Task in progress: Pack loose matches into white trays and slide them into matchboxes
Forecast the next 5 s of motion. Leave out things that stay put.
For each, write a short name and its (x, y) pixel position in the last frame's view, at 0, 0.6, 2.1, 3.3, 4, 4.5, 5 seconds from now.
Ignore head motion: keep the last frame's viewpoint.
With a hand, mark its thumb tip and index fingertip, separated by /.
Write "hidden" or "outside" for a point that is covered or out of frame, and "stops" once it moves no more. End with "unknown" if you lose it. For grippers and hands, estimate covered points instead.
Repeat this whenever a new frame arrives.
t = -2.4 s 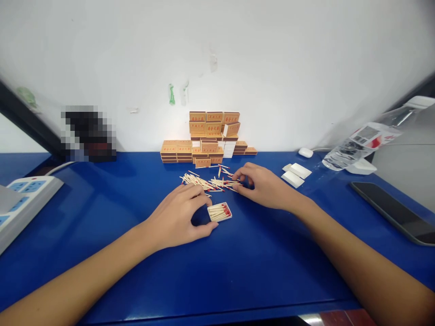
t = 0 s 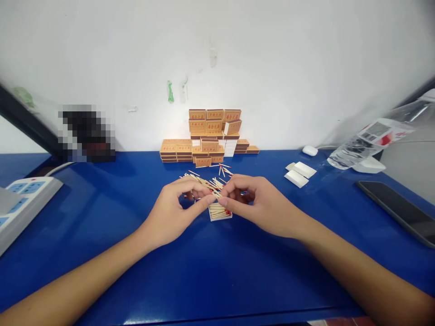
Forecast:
left hand: (215, 196)/(212, 199) (204, 206)/(205, 203) (212, 209)/(211, 212) (218, 217)/(221, 217) (219, 217)/(219, 216) (221, 226)/(227, 223) (212, 210)/(226, 194)
right hand: (219, 201)/(224, 206) (226, 201)/(224, 206) (240, 201)/(242, 203) (240, 197)/(242, 200) (234, 201)/(238, 206) (228, 204)/(232, 208) (228, 195)/(232, 201)

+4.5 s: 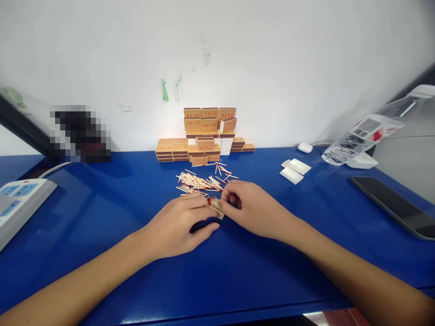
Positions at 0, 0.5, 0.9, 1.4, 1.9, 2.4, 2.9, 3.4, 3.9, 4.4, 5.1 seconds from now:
left hand: (216, 224)/(223, 221) (207, 208)/(221, 192) (215, 223)/(220, 202) (209, 215)/(221, 202) (211, 223)/(222, 196) (216, 229)/(222, 208) (217, 224)/(219, 198) (213, 218)/(217, 196) (213, 219)/(218, 196) (217, 224)/(223, 202) (217, 219)/(218, 210)
right hand: (223, 202)/(227, 206) (223, 193)/(227, 199) (227, 192)/(233, 196) (221, 197)/(229, 205) (237, 178)/(241, 184) (236, 194)/(242, 197) (239, 194)/(244, 198) (218, 203)/(221, 206) (239, 189)/(242, 191) (229, 202)/(234, 211) (229, 207)/(236, 214)

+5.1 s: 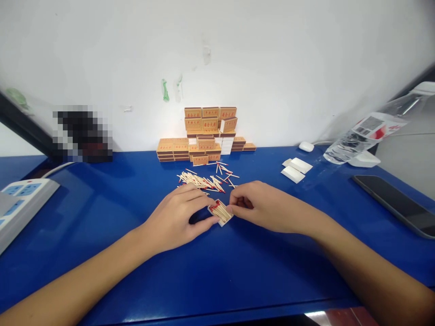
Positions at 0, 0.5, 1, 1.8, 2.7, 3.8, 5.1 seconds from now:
white tray full of matches: (220, 212) (221, 214) (222, 214) (220, 215) (218, 210) (218, 214) (231, 187)
orange matchbox sleeve: (239, 139) (239, 139) (239, 139) (239, 139) (241, 137) (200, 179) (206, 186)
left hand: (219, 217)/(220, 209) (221, 224)/(220, 212) (216, 214)/(220, 211) (215, 215)/(219, 213) (214, 218)/(224, 214) (199, 188)/(200, 171) (204, 194)/(208, 177)
right hand: (230, 206)/(237, 213) (225, 211)/(234, 215) (229, 211)/(237, 216) (222, 213)/(234, 218) (242, 135)/(254, 141) (226, 220)/(218, 209) (241, 193)/(230, 178)

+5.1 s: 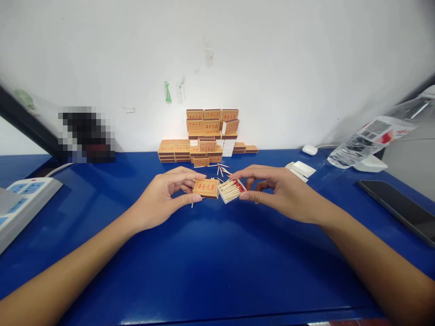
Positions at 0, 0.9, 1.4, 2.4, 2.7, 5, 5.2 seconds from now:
orange matchbox sleeve: (206, 188) (208, 186) (207, 185) (214, 185) (215, 184) (181, 138) (181, 138)
left hand: (204, 196)/(208, 179) (205, 199)/(205, 178) (205, 199)/(206, 176) (212, 193)/(211, 171) (211, 193)/(210, 170) unknown
right hand: (241, 196)/(230, 181) (236, 189)/(232, 174) (236, 187)/(231, 173) (224, 205)/(222, 165) (221, 212)/(221, 166) (298, 160)/(299, 163) (290, 167)/(299, 171)

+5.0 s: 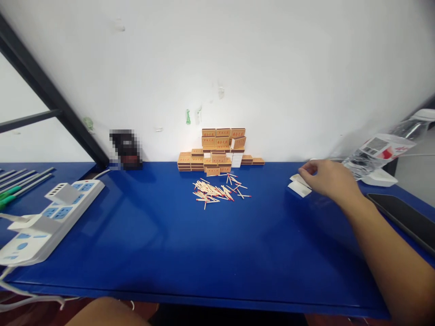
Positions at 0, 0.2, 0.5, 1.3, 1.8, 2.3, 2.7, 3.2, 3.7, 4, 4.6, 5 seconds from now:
white matchbox tray: (306, 176) (301, 177) (302, 178) (232, 215) (230, 222) (226, 216) (227, 215) (228, 217) (233, 227) (234, 230) stops
red-tipped match: hidden hidden hidden hidden hidden (235, 188) (228, 210) (231, 219) (234, 233) stops
right hand: (300, 172)/(302, 174) (294, 178)/(302, 182) (299, 177)/(301, 181) (231, 193)/(232, 198) (214, 194)/(217, 193) (238, 191)/(241, 194) (235, 212)/(236, 215) (232, 218)/(232, 221) (238, 206)/(239, 206) (237, 202)/(241, 205) (231, 203)/(237, 208) (230, 203)/(232, 206)

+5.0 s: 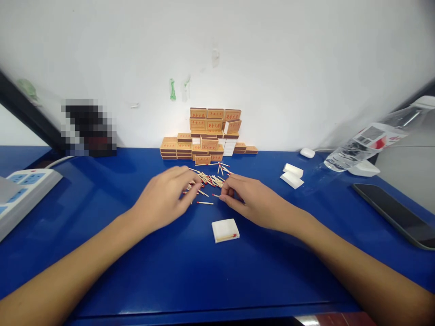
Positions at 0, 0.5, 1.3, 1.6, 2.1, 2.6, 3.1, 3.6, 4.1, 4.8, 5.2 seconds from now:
white matchbox tray: (226, 230) (226, 230) (229, 230) (226, 237) (231, 242) (231, 245) (230, 242) (232, 245) (229, 234) (221, 217) (224, 219)
left hand: (199, 186)/(199, 189) (198, 197)/(193, 205) (226, 246)/(217, 226) (226, 256)/(215, 230) (224, 257)/(211, 248) (210, 251)/(251, 231) (214, 256)/(244, 228) (228, 270)/(232, 226) (230, 249)/(221, 226) (224, 227)/(213, 211) (224, 230)/(215, 214)
right hand: (222, 197)/(224, 201) (205, 203)/(208, 200) (230, 186)/(233, 190) (233, 184)/(235, 187) (235, 184)/(237, 187) (235, 183)/(237, 186) (237, 182)/(237, 185) (238, 182)/(239, 184) (237, 182)/(239, 186) (224, 211)/(226, 216) (230, 184)/(231, 187)

